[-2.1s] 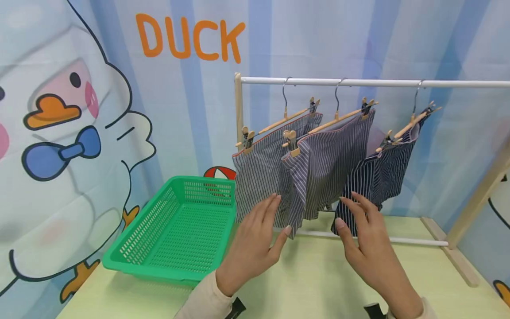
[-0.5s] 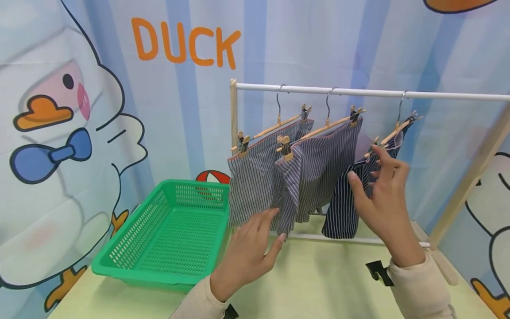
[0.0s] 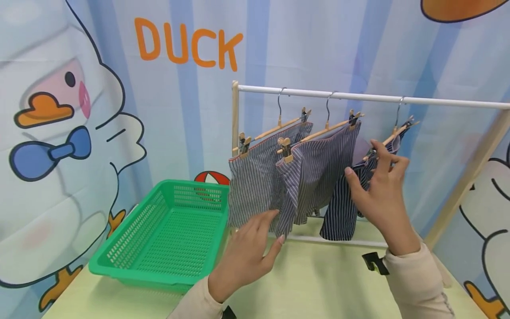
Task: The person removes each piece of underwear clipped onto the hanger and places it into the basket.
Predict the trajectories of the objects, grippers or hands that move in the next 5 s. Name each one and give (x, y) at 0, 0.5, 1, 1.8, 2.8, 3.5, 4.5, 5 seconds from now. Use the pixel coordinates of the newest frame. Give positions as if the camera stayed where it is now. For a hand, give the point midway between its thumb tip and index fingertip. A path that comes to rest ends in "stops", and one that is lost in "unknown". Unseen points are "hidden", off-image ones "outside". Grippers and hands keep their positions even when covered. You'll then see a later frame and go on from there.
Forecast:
navy striped boxer shorts: (361, 178) (361, 178) (361, 178) (350, 188) (353, 187) (346, 187) (342, 187) (334, 192)
wooden clip hanger: (394, 136) (394, 136) (394, 136) (390, 136) (386, 133) (381, 132) (379, 132) (370, 140)
right hand: (353, 155) (355, 150) (358, 147) (362, 148) (362, 153) (356, 155) (352, 157) (343, 165)

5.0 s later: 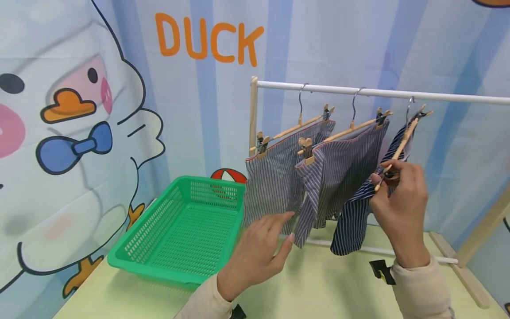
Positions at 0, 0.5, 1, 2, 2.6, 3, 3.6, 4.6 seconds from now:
navy striped boxer shorts: (363, 202) (358, 208) (348, 221) (330, 242) (322, 247) (313, 252) (301, 270) (346, 234)
wooden clip hanger: (404, 143) (397, 151) (388, 161) (364, 181) (364, 189) (360, 195) (350, 202) (343, 209)
left hand: (290, 221) (290, 221) (288, 220) (288, 220) (289, 220) (293, 224) (298, 231) (292, 228)
right hand: (370, 169) (365, 179) (358, 189) (337, 203) (330, 209) (318, 213) (305, 220) (294, 227)

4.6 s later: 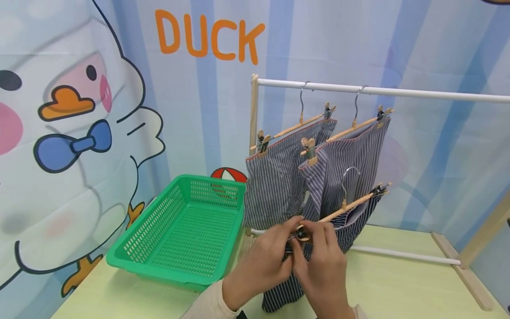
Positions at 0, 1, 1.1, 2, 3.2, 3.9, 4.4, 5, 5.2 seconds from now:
navy striped boxer shorts: (347, 234) (346, 245) (346, 246) (303, 254) (308, 260) (307, 263) (312, 265) stops
wooden clip hanger: (344, 209) (341, 220) (342, 220) (333, 217) (328, 216) stops
left hand: (292, 228) (285, 222) (285, 222) (284, 221) (278, 216) (274, 217) (275, 214) (273, 209) (272, 207)
right hand: (295, 227) (286, 226) (285, 226) (317, 216) (375, 198) (369, 201) (372, 202) stops

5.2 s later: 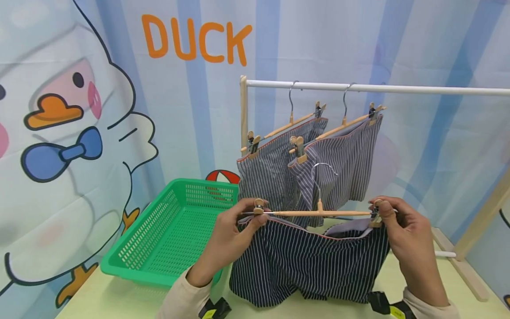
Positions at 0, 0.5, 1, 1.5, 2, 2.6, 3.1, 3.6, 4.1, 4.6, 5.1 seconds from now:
navy striped boxer shorts: (307, 264) (307, 264) (307, 264) (307, 264) (306, 264) (277, 276) stops
right hand: (365, 198) (365, 198) (364, 197) (365, 197) (364, 197) (364, 197) (362, 196) (361, 197) (355, 197) stops

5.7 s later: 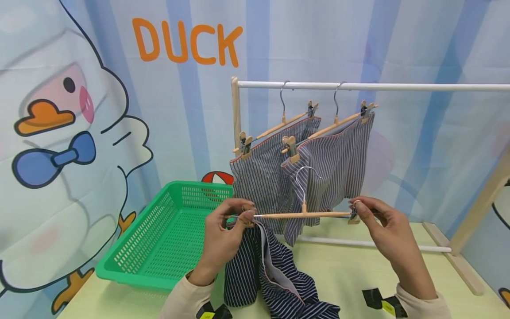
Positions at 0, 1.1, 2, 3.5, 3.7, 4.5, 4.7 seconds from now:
right hand: (345, 199) (345, 200) (344, 200) (349, 197) stops

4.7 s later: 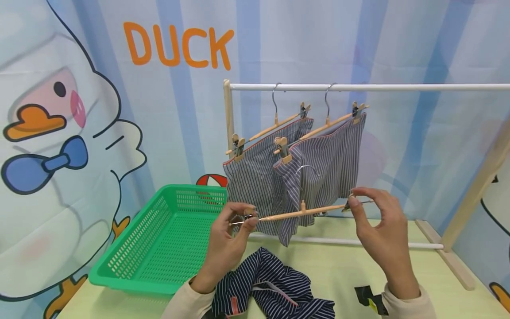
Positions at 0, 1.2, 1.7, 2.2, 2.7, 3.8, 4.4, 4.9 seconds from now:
wooden clip hanger: (303, 213) (302, 214) (302, 215) (308, 215) (317, 208) (356, 180) (365, 168) (370, 158)
left hand: (255, 210) (259, 212) (260, 213) (263, 211) (255, 206) (273, 221) (277, 224) (280, 226)
right hand: (343, 194) (300, 211) (298, 213) (303, 211) (315, 204) (348, 178) (355, 166) (358, 156)

